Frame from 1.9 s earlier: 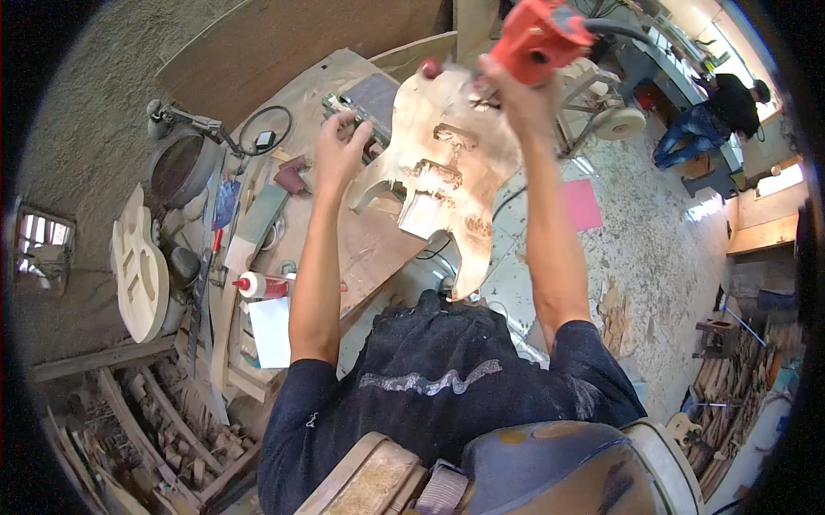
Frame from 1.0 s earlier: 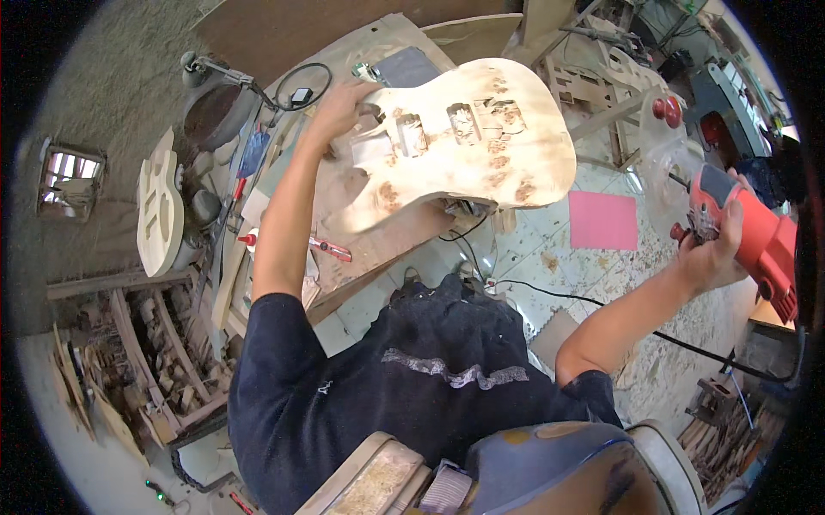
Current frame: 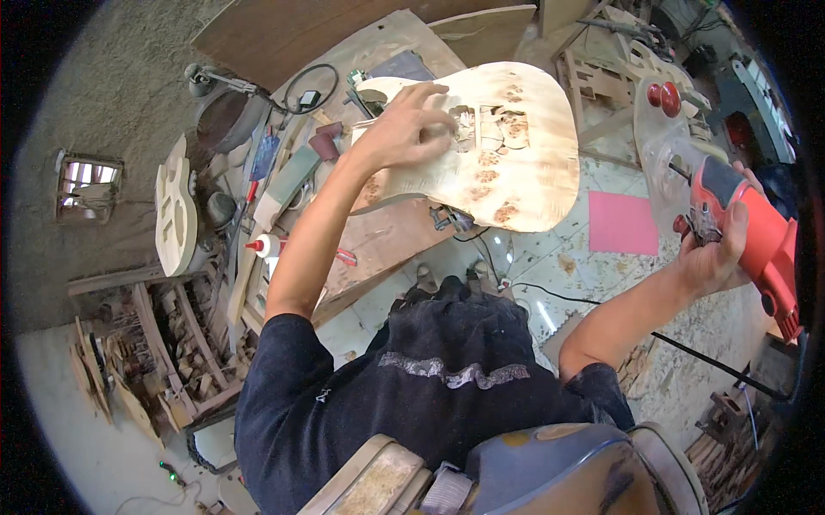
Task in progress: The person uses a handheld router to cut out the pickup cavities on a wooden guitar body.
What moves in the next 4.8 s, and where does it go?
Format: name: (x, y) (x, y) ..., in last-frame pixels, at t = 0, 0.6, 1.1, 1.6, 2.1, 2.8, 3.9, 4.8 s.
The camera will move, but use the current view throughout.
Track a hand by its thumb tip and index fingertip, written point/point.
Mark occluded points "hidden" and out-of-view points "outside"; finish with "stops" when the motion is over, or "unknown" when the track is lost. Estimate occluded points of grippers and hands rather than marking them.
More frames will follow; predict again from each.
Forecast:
red handheld router with clear base: (724, 201) (721, 205) (725, 208) (649, 90) (542, 76) (553, 90) (553, 80) (609, 45)
left hand: (442, 142)/(449, 123) (445, 143)/(454, 125) (518, 158)/(517, 130) (467, 81)/(475, 75) (494, 107)/(483, 84) (500, 113)/(490, 102) (494, 107)/(490, 91) unknown
right hand: (733, 197)/(742, 177) (727, 192)/(746, 184) (714, 171)/(772, 176) (613, 71)/(647, 65) (506, 79)/(527, 73) (520, 89)/(543, 84) (517, 81)/(539, 77) (565, 45)/(604, 29)

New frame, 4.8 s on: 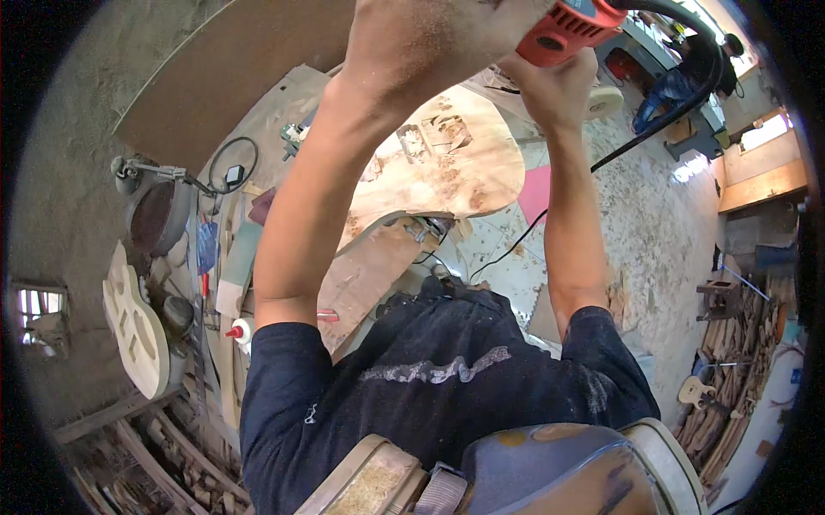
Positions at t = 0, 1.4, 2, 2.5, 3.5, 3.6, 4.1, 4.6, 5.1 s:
red handheld router with clear base: (544, 36) (584, 33) (586, 26) (563, 17) (559, 43) (562, 43) (555, 36) (536, 37) (481, 55)
left hand: outside (547, 92)/(510, 70) (549, 83)/(516, 60) (526, 94)/(509, 82) (576, 75)/(570, 54) (578, 75)/(571, 53) (562, 64)/(548, 43) (546, 68)/(534, 64) (449, 121)/(444, 71)
right hand: (496, 46)/(520, 26) (547, 10)/(565, 7) (556, 1)/outside outside (596, 4)/outside (597, 6)/outside (575, 0)/outside outside (440, 54)/(462, 37)

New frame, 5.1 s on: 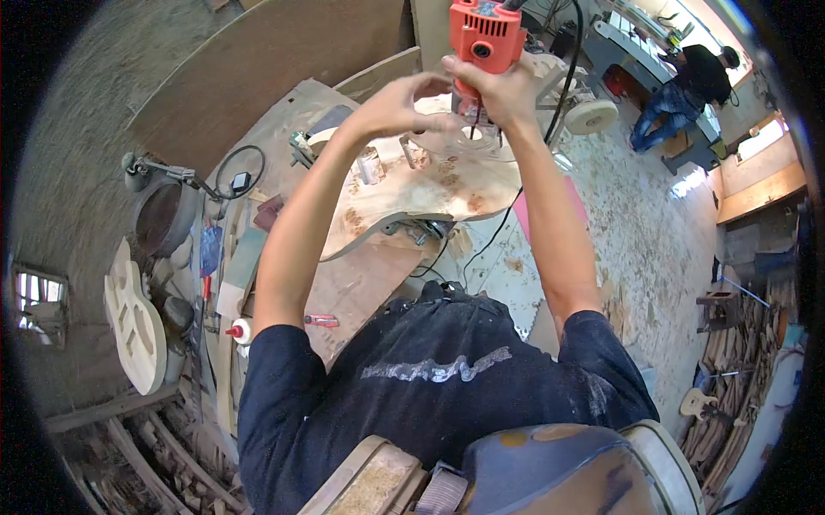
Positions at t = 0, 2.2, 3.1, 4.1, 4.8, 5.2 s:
red handheld router with clear base: (482, 67) (478, 106) (481, 102) (464, 99) stops
left hand: (453, 127)/(449, 84) (496, 173)/(449, 106) (471, 151)/(465, 113) (377, 130)/(367, 128) (455, 46)/(462, 41) (428, 88)/(418, 64)
right hand: (446, 65)/(466, 51) (453, 101)/(470, 93) (458, 111)/(467, 104) (440, 106)/(458, 83) (440, 109)/(457, 82) (441, 106)/(453, 89)

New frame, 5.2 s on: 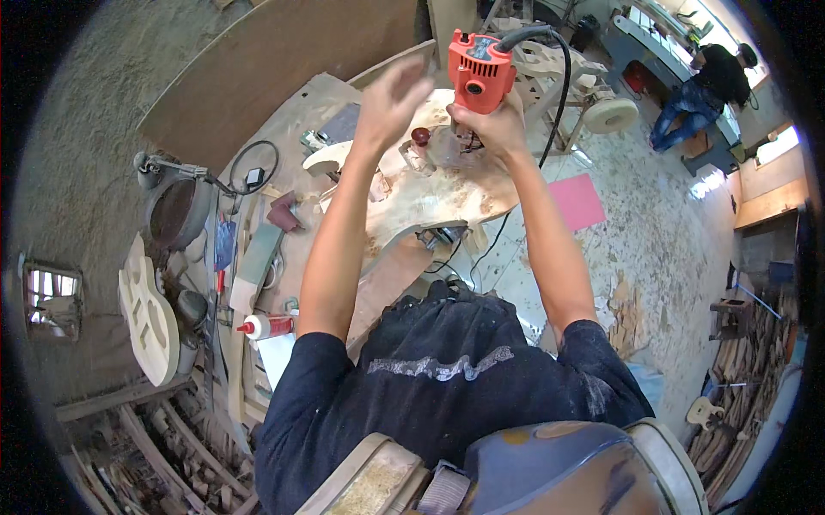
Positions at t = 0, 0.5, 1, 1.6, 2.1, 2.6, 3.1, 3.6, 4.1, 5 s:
red handheld router with clear base: (474, 98) (476, 95) (471, 88) (460, 80) (456, 79) (449, 81) (441, 83) (437, 83) (431, 80) (424, 84)
left hand: (433, 90)/(424, 63) (430, 150)/(417, 124) (426, 140)/(411, 128) (416, 134)/(404, 125) (413, 132)/(402, 122) (407, 134)/(395, 122) (403, 136)/(393, 123) (398, 135)/(391, 123) (393, 135)/(387, 121) (383, 139)/(380, 118)
right hand: (449, 107)/(461, 89) (449, 105)/(458, 89) (441, 95)/(450, 85) (433, 90)/(441, 81) (431, 86)/(441, 78) (422, 90)/(432, 79) (414, 95)/(424, 81) (410, 93)/(420, 78) (406, 95)/(418, 65) (399, 98)/(413, 61)

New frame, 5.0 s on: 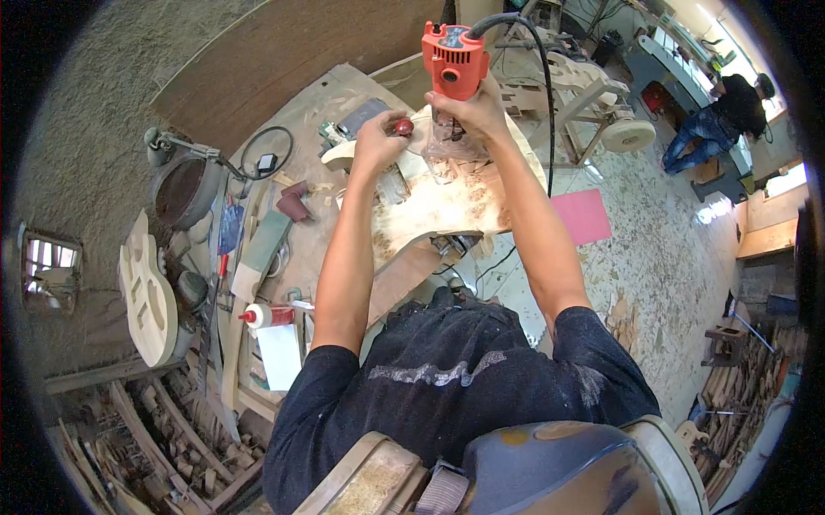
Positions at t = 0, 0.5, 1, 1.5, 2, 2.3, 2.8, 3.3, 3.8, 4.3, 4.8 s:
red handheld router with clear base: (451, 88) (451, 87) (458, 84) (464, 88) (474, 87) (481, 86) (488, 85) (496, 93) (505, 104) (512, 110) (505, 112)
left hand: (404, 138)/(402, 116) (405, 139)/(401, 115) (415, 137)/(405, 114) (419, 140)/(410, 116) (425, 140)/(414, 116) (431, 140)/(418, 116) (437, 141)/(423, 115) (441, 148)/(430, 121) (449, 158)/(437, 126) stops
right hand: (427, 100)/(443, 62) (427, 99)/(444, 63) (434, 92)/(447, 82) (438, 93)/(454, 75) (448, 95)/(457, 85) (454, 94)/(462, 79) (462, 92)/(471, 82) (469, 99)/(480, 88) (479, 109)/(495, 90) (484, 117)/(502, 98) (476, 119)/(498, 94)

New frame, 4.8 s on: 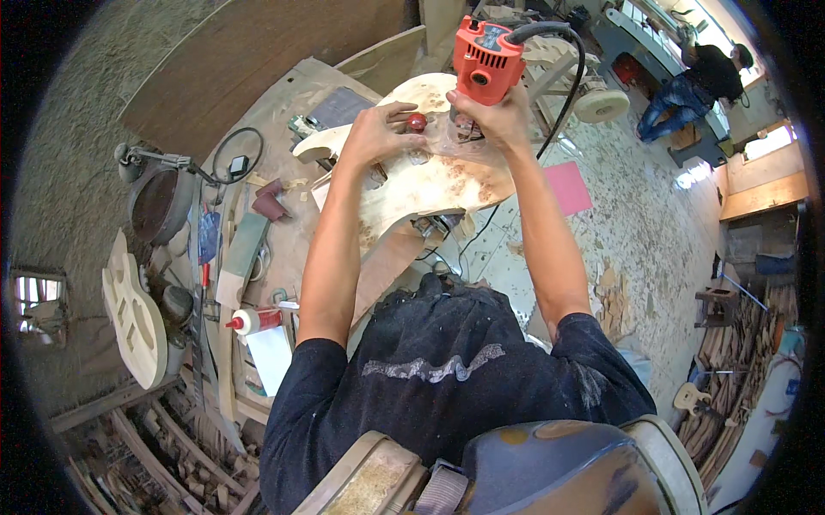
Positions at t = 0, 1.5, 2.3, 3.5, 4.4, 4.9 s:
red handheld router with clear base: (478, 88) (481, 86) (481, 81) (453, 63) (435, 66) (429, 65)
left hand: (422, 145)/(412, 109) (425, 142)/(417, 104) (428, 135)/(415, 96) (407, 118)/(387, 92) (394, 123)/(369, 94) (389, 122)/(373, 99)
right hand: (449, 96)/(470, 70) (450, 95)/(474, 66) (452, 87)/(469, 65) (427, 67)/(439, 57) (410, 75)/(427, 47) (403, 76)/(421, 41)

